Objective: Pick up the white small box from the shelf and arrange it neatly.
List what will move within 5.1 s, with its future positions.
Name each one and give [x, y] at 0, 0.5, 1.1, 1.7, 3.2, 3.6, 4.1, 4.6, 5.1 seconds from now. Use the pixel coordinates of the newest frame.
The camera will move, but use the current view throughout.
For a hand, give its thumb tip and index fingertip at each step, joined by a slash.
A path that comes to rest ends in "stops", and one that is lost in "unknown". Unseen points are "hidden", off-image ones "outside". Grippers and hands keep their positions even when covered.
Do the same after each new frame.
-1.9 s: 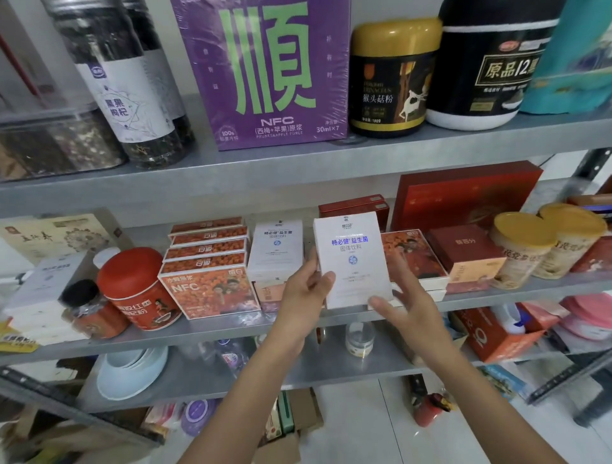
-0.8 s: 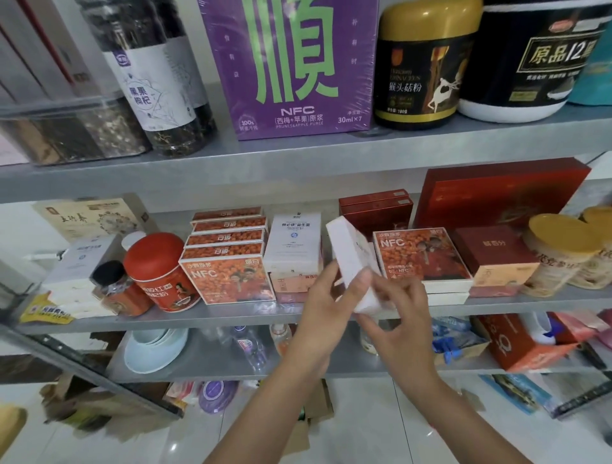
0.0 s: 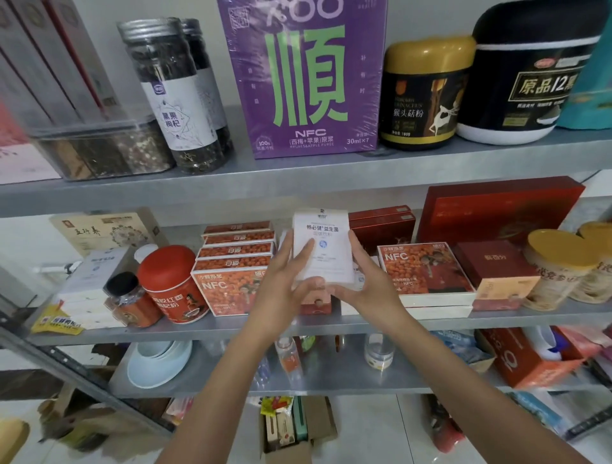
small white box with blue print: [322, 247] [302, 240] [297, 270] stops
small white box with blue print: hidden [360, 281] [392, 260] [377, 274] [368, 263] [307, 234] [309, 233] [309, 236] [300, 235]
small white box with blue print: hidden hidden [356, 289] [356, 289] [356, 289] [356, 289] [356, 289] [356, 289] [401, 246]
left hand: [319, 275]/[309, 234] [312, 267]/[311, 235] [311, 259]/[305, 224] [338, 240]/[350, 233] [342, 260]/[337, 238] [275, 228]/[288, 219] [315, 228]/[309, 207] [312, 233]/[310, 214] [319, 220]/[321, 200]
right hand: [325, 289]/[349, 230] [359, 329]/[361, 290] [398, 295]/[404, 268] [411, 294]/[400, 270] [362, 319]/[385, 268] [359, 279]/[374, 247] [372, 313]/[362, 282] [385, 355]/[371, 311] [417, 274]/[409, 258]

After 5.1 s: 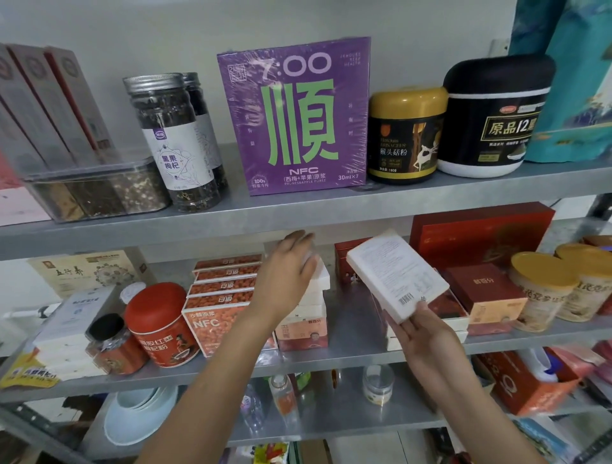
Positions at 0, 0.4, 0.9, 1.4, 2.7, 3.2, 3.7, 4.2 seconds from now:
small white box with blue print: [396, 276] [378, 282] [388, 294] [377, 301] [393, 306] [388, 307] [348, 315] [307, 265]
left hand: [314, 252]/[314, 233] [335, 242]/[351, 247] [349, 257]/[345, 241] [366, 293]/[359, 272] [414, 302]/[387, 272] [361, 291]/[361, 278] [326, 292]/[333, 283] [290, 243]/[284, 242]
right hand: [413, 303]/[403, 286] [398, 317]/[381, 299] [420, 327]/[410, 310] [389, 334]/[404, 301] [395, 343]/[417, 299] [403, 332]/[411, 315] [356, 340]/[383, 293] [318, 261]/[329, 260]

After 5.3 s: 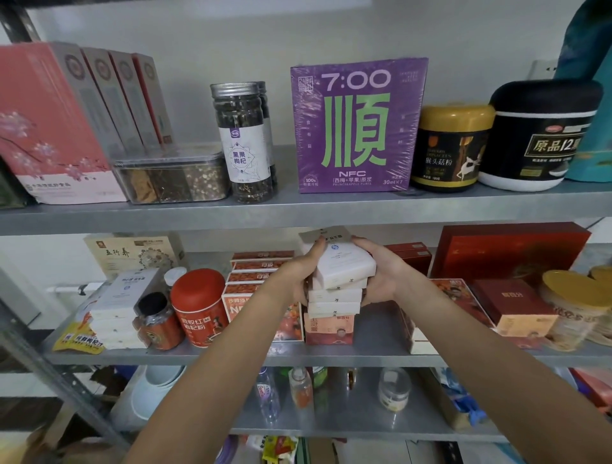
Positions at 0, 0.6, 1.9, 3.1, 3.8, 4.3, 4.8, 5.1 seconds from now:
small white box with blue print: [337, 296] [347, 298] [459, 265] [389, 312] [380, 331] stops
small white box with blue print: [341, 284] [352, 287] [458, 275] [389, 303] [381, 323] stops
small white box with blue print: [339, 257] [353, 258] [466, 296] [395, 273] [387, 286] stops
small white box with blue print: [335, 307] [345, 309] [460, 254] [389, 323] [379, 340] stops
left hand: [330, 236]/[333, 266] [346, 248]/[339, 266] [455, 321]/[418, 258] [388, 264]/[372, 285] [377, 277]/[345, 265] [376, 279]/[374, 263] [397, 286]/[380, 261] [398, 287]/[382, 262]
right hand: [343, 244]/[330, 264] [356, 244]/[341, 271] [465, 321]/[456, 263] [387, 266]/[385, 277] [383, 275]/[391, 294] [393, 270]/[372, 305] [400, 286]/[388, 299] [428, 269]/[417, 270]

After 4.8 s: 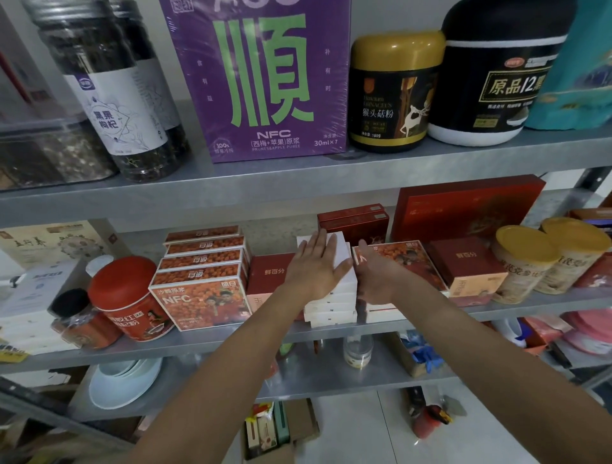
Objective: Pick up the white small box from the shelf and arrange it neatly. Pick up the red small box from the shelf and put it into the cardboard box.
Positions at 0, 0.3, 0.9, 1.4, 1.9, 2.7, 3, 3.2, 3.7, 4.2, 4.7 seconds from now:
small red box with gold deer: [357, 228] [357, 228] [351, 225] [360, 221] [374, 232] [351, 286] [339, 284] [333, 285] [313, 300] [334, 337] [355, 337]
left hand: [348, 258]/[332, 231] [349, 259]/[334, 231] [347, 259]/[333, 231] [348, 259]/[331, 232] [350, 246]/[333, 208] [303, 264]/[307, 271] [332, 313]/[336, 260] [334, 325]/[341, 264] [312, 335]/[309, 293] [283, 282]/[292, 267] [293, 291]/[313, 302]
right hand: [353, 257]/[342, 270] [382, 236]/[372, 236] [370, 232]/[365, 211] [376, 233]/[377, 210] [405, 239]/[402, 220] [393, 288]/[381, 280] [372, 285]/[379, 275] [367, 288]/[360, 276] [357, 322]/[358, 273] [372, 322]/[360, 284] [387, 314]/[379, 318]

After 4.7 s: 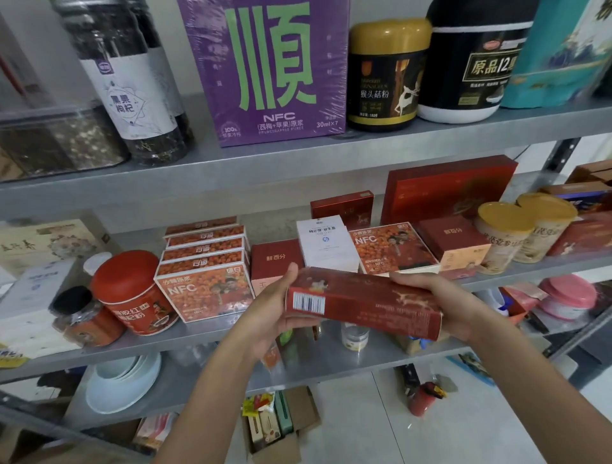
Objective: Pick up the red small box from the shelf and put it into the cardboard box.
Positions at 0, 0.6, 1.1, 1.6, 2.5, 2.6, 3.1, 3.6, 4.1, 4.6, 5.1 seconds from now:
small red box with gold deer: [363, 302] [407, 329] outside outside outside outside outside outside hidden hidden hidden
left hand: [302, 267]/[320, 277] [358, 308]/[358, 295] outside/[585, 326] outside outside outside outside outside outside [528, 319]/[511, 273] [360, 266]/[327, 231]
right hand: [390, 280]/[382, 287] [458, 337]/[413, 357] outside outside outside outside outside outside outside [584, 311]/[585, 265] [414, 260]/[409, 221]

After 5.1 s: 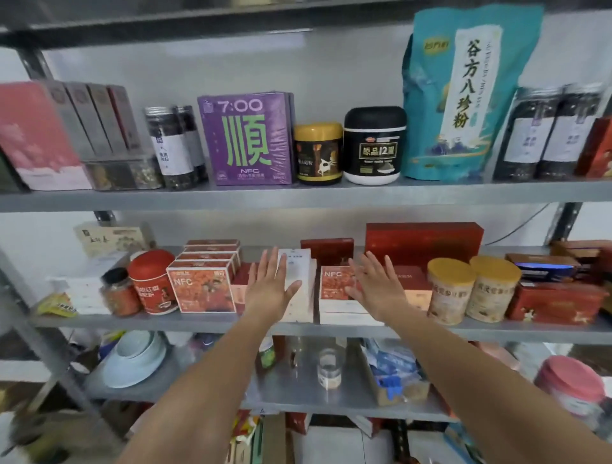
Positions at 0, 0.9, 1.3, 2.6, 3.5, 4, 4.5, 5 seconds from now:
small red box with gold deer: [327, 251] [327, 251] [325, 250] [327, 243] [357, 281] [355, 268] [345, 277] [336, 277]
left hand: [298, 278]/[282, 251] [306, 264]/[303, 248] [306, 263]/[303, 248] [306, 263]/[300, 247] [321, 266]/[321, 270] [340, 283]/[345, 249] [333, 284]/[330, 262] [309, 269]/[313, 256]
right hand: [346, 284]/[351, 255] [335, 267]/[331, 242] [329, 258]/[332, 237] [348, 252]/[346, 239] [377, 281]/[372, 283] [373, 252]/[363, 263] [365, 283]/[365, 266] [352, 293]/[353, 269]

